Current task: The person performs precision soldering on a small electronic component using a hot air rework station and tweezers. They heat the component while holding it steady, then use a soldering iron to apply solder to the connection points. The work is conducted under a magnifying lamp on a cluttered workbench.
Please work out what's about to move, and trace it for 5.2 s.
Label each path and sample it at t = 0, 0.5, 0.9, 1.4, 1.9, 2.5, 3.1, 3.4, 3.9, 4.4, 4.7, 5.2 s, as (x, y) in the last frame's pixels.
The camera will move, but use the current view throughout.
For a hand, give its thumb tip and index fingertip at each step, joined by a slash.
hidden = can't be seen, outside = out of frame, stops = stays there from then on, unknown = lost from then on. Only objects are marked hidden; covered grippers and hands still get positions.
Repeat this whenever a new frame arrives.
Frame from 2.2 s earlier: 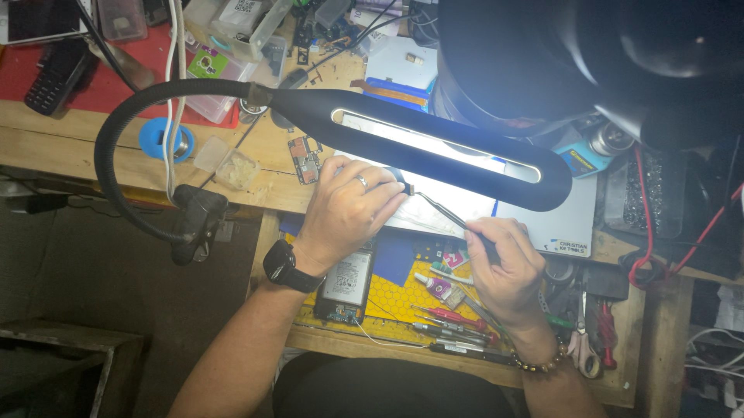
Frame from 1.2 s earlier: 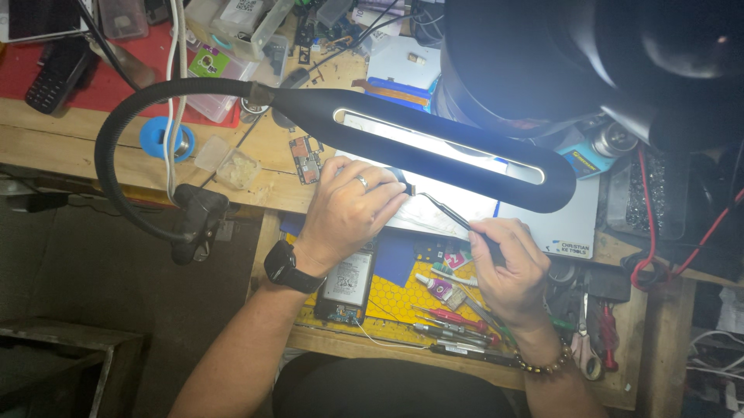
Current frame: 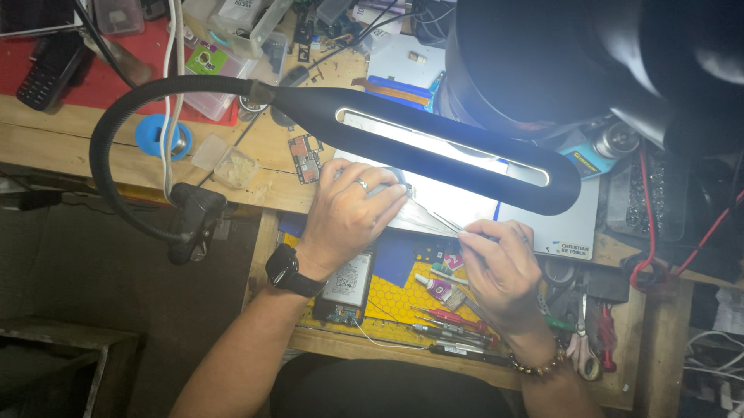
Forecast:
metal tweezers: (445, 222) (446, 226) (448, 225) (447, 224) (446, 221) (449, 213) (451, 210) (456, 211) (472, 216) (470, 218) stops
left hand: (403, 198)/(401, 194) (403, 199)/(400, 194) (404, 198)/(401, 193) (405, 200)/(403, 193) (405, 200)/(403, 193) (404, 201)/(403, 195) (405, 201)/(403, 195) (407, 202)/(405, 194) (328, 231)/(320, 226) outside outside outside
right hand: (462, 243)/(464, 235) (461, 250)/(465, 239) (463, 247)/(466, 239) (463, 245)/(465, 237) (463, 244)/(465, 235) (470, 233)/(473, 227) (471, 232)/(474, 225) (478, 231)/(482, 225) (490, 236)/(497, 230) stops

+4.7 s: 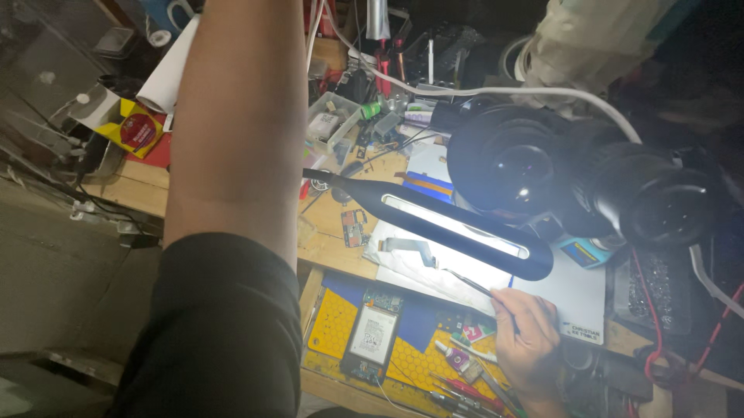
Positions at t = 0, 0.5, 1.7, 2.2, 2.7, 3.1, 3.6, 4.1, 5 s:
black hot air gun: hidden hidden (300, 224) (318, 247) (335, 248) (337, 251) (338, 250) (335, 253) (338, 257)
left hand: (280, 1)/outside (254, 27)/(225, 3) (315, 248)/(288, 198) (333, 269)/(313, 211) (358, 275)/(339, 223) (361, 276)/(340, 221) (365, 274)/(339, 218) (364, 275)/(337, 222) (363, 287)/(347, 234)
right hand: (496, 302)/(498, 294) (496, 303)/(497, 293) (487, 290)/(490, 283) stops

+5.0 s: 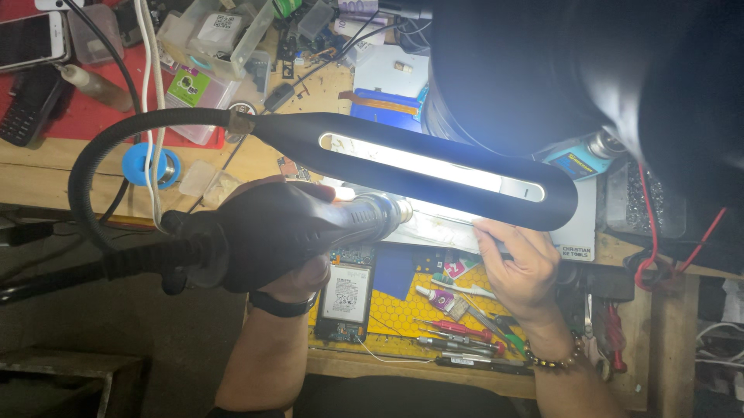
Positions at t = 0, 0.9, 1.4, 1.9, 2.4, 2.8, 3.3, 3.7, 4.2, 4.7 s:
black hot air gun: (291, 230) (286, 226) (284, 228) (280, 220) (275, 220) (274, 221) (279, 223) (283, 219) (287, 220) (289, 222)
left hand: (333, 266)/(297, 194) (331, 256)/(281, 181) (330, 249)/(271, 179) (314, 247)/(238, 181) (308, 240)/(237, 182) (312, 242)/(246, 181) (320, 243)/(262, 180) (319, 242)/(254, 181) (326, 243)/(258, 178) (327, 244)/(264, 180)

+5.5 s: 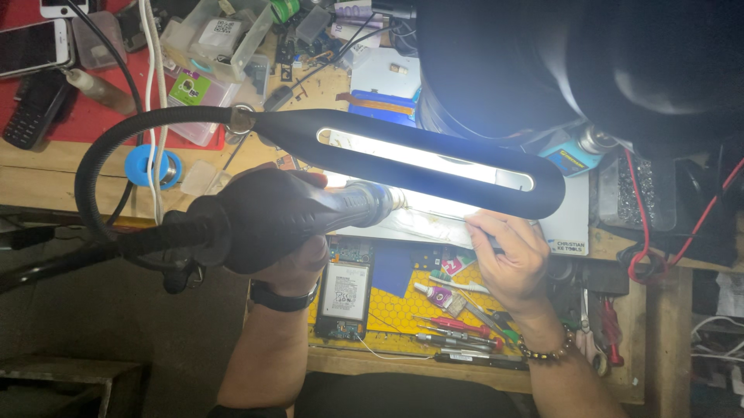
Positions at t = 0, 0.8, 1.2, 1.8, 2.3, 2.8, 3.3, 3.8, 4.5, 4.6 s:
black hot air gun: (291, 216) (285, 213) (287, 215) (283, 217) (285, 215) (284, 216) (276, 222) stops
left hand: (326, 234)/(262, 175) (323, 243)/(259, 177) (328, 242)/(264, 174) (322, 242)/(257, 178) (324, 242)/(268, 176) (320, 243)/(262, 179) (317, 244)/(252, 182) (314, 244)/(253, 182) (324, 251)/(264, 179) (323, 251)/(260, 180)

